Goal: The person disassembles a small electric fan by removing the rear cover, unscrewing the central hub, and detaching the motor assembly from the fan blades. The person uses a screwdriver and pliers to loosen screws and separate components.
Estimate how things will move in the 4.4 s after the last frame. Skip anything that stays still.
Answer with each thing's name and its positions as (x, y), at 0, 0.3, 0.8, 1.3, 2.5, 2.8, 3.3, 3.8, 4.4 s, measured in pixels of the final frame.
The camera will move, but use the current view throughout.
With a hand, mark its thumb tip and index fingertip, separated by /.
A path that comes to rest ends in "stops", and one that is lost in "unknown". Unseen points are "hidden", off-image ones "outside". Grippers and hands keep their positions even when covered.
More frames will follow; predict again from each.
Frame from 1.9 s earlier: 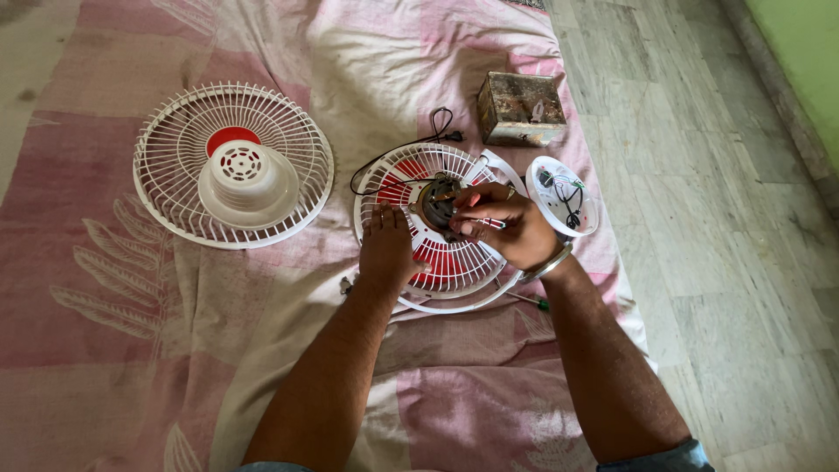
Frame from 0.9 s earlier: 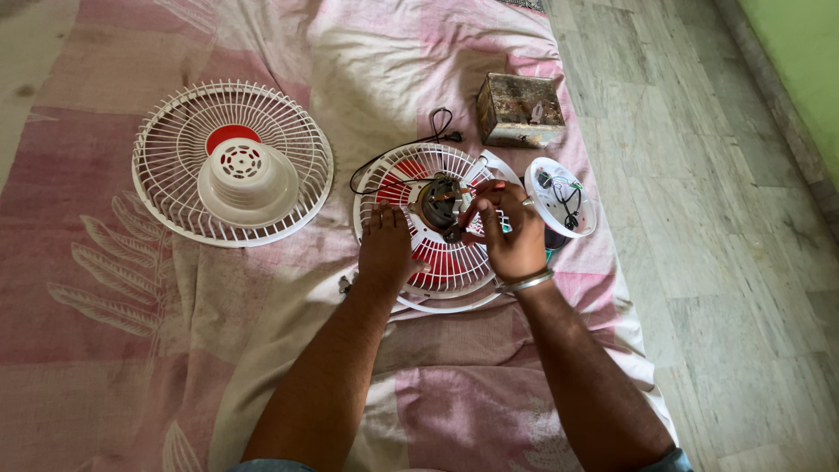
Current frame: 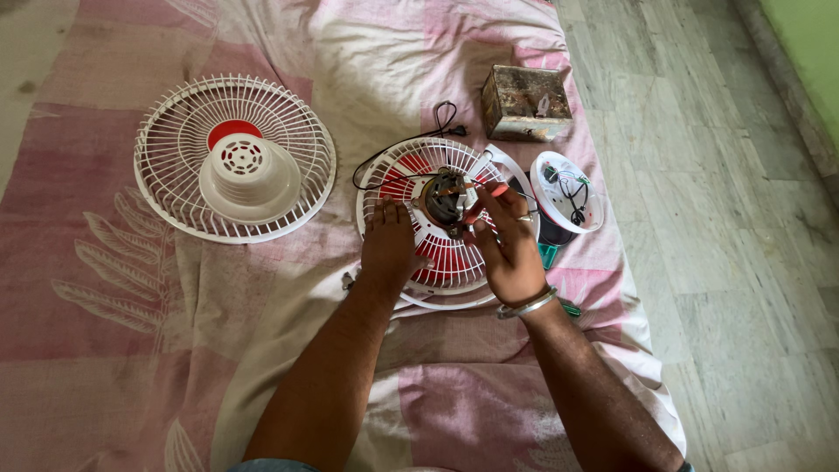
red-handled pliers: (477, 207) (480, 210) (478, 211) (482, 213) (478, 215) (477, 219) (488, 221) (568, 257) (580, 303)
left hand: (431, 267)/(397, 201) (433, 269)/(397, 201) (432, 268)/(397, 201) (432, 268)/(397, 200) (434, 266)/(399, 201) (433, 268)/(399, 201) (433, 267)/(400, 201) (430, 261)/(428, 209) (425, 249)/(452, 231)
right hand: (478, 225)/(476, 191) (487, 203)/(479, 189) (486, 226)/(468, 204) (485, 212)/(481, 195) (487, 223)/(472, 214) (474, 227)/(472, 226) (498, 232)/(489, 221) (647, 255)/(624, 244) (640, 300)/(624, 294)

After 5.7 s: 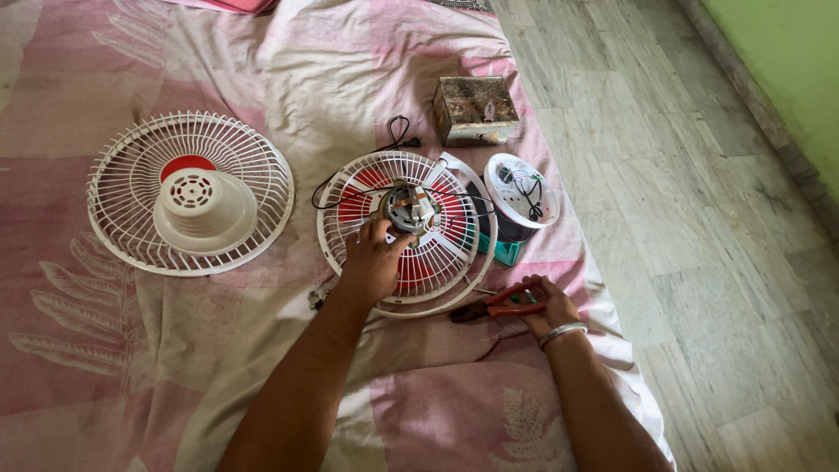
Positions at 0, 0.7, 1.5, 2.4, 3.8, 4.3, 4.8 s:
red-handled pliers: (496, 304) (488, 309) (455, 333) stops
left hand: (384, 261)/(410, 237) (403, 277)/(407, 237) (409, 257)/(418, 231) (391, 258)/(386, 233) (445, 353)/(406, 290) (443, 354)/(404, 288) (444, 353)/(401, 285)
right hand: (546, 280)/(536, 280) (537, 281)/(531, 290) (493, 295)/(499, 294) (443, 313)/(447, 291) (408, 243)/(414, 245) (410, 244)/(426, 259) (415, 237)/(420, 251)

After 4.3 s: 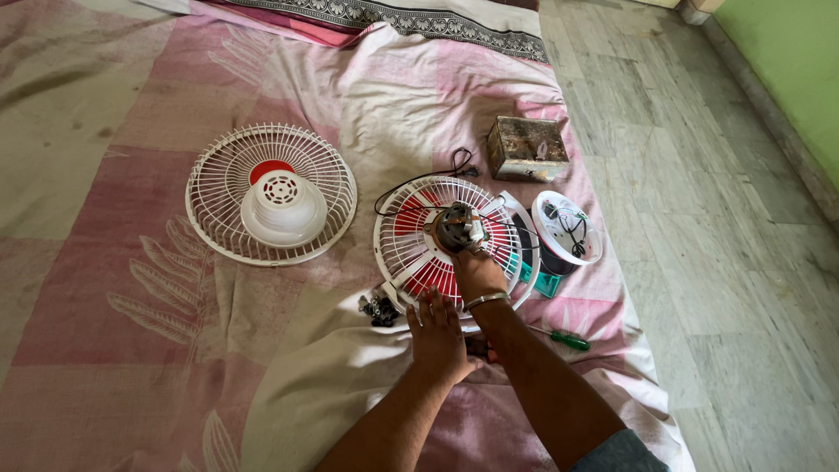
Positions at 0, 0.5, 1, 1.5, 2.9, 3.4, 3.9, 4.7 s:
red-handled pliers: (489, 353) (489, 353) (489, 353) (489, 353) (489, 353) (505, 363) (508, 368) (506, 288)
left hand: (477, 366)/(446, 299) (478, 365)/(445, 296) (477, 365)/(445, 296) (475, 365)/(444, 294) (459, 343)/(448, 308) (480, 344)/(464, 306) (461, 364)/(457, 350) (475, 331)/(460, 327)
right hand: (454, 261)/(467, 277) (461, 254)/(464, 268) (453, 257)/(461, 264) (460, 263)/(459, 261) (507, 378)/(509, 341) (518, 386)/(515, 351) (546, 382)/(533, 374) (522, 278)/(521, 274)

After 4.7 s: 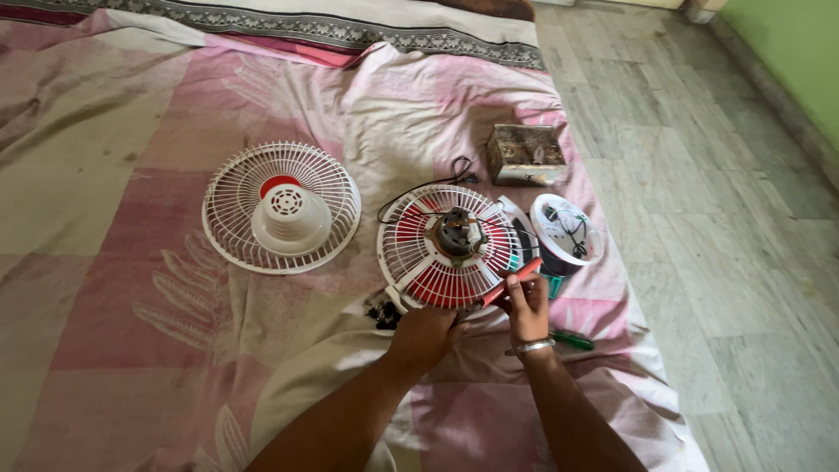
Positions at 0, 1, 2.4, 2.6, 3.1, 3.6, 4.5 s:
red-handled pliers: (502, 288) (507, 273) (475, 228) stops
left hand: (468, 329)/(454, 327) (459, 307)/(438, 262) (455, 265)/(450, 228) (455, 268)/(452, 231) (459, 268)/(447, 225) (444, 237)/(451, 223) (454, 234)/(459, 221)
right hand: (515, 278)/(515, 273) (519, 263)/(522, 242) (458, 220)/(475, 186) (461, 218)/(475, 187) (463, 218)/(475, 186) stops

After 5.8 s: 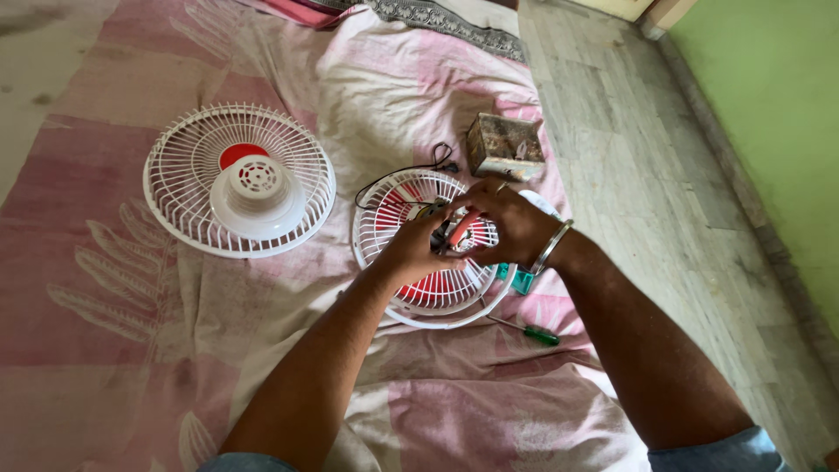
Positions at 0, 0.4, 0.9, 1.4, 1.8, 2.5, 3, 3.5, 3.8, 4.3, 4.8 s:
red-handled pliers: (460, 233) (453, 230) (463, 248) (464, 238) (453, 244) (458, 243) (458, 248) (455, 247) (461, 251) (461, 242) (470, 232)
left hand: (462, 271)/(457, 207) (471, 264)/(468, 218) (476, 258)/(463, 221) (477, 276)/(471, 220) (464, 274)/(462, 229) (477, 257)/(454, 212) (476, 265)/(455, 228) (470, 271)/(461, 236) (482, 264)/(468, 224) (473, 271)/(459, 215) (408, 304)/(402, 216)
right hand: (469, 259)/(450, 211) (460, 252)/(462, 182) (471, 232)/(471, 217) (458, 249)/(462, 230) (469, 272)/(449, 229) (454, 203)/(452, 213) (463, 240)/(465, 227) (466, 274)/(440, 226) (470, 250)/(454, 209) (474, 234)/(476, 233) (471, 248)/(493, 193)

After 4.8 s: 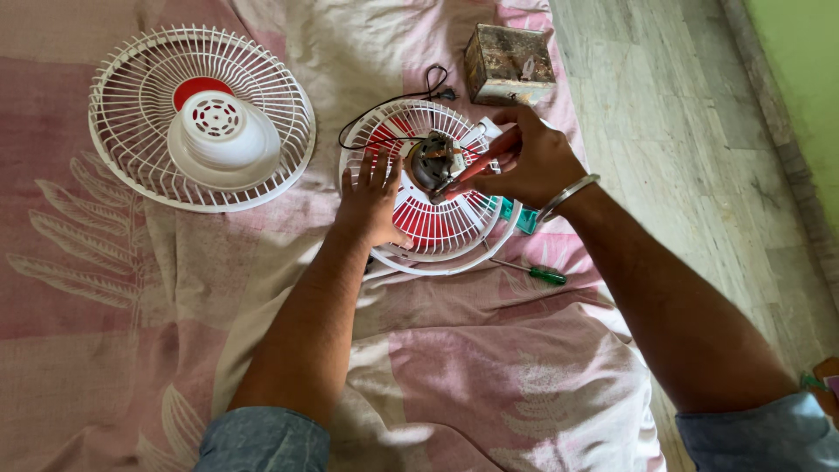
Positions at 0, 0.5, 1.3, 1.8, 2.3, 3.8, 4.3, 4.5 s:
red-handled pliers: (475, 170) (467, 169) (473, 192) (472, 190) (474, 190) (458, 194) (458, 170) (461, 170)
left hand: (407, 251)/(396, 153) (431, 233)/(406, 138) (486, 212)/(478, 179) (464, 221)/(458, 160) (459, 230)/(438, 138) (465, 212)/(464, 185) (466, 205)/(451, 173) (461, 205)/(448, 166)
right hand: (476, 189)/(502, 123) (488, 204)/(476, 137) (474, 158)/(494, 177) (486, 170)/(500, 177) (478, 213)/(468, 182) (469, 201)/(446, 200) (461, 197)/(469, 120) (462, 200)/(461, 128)

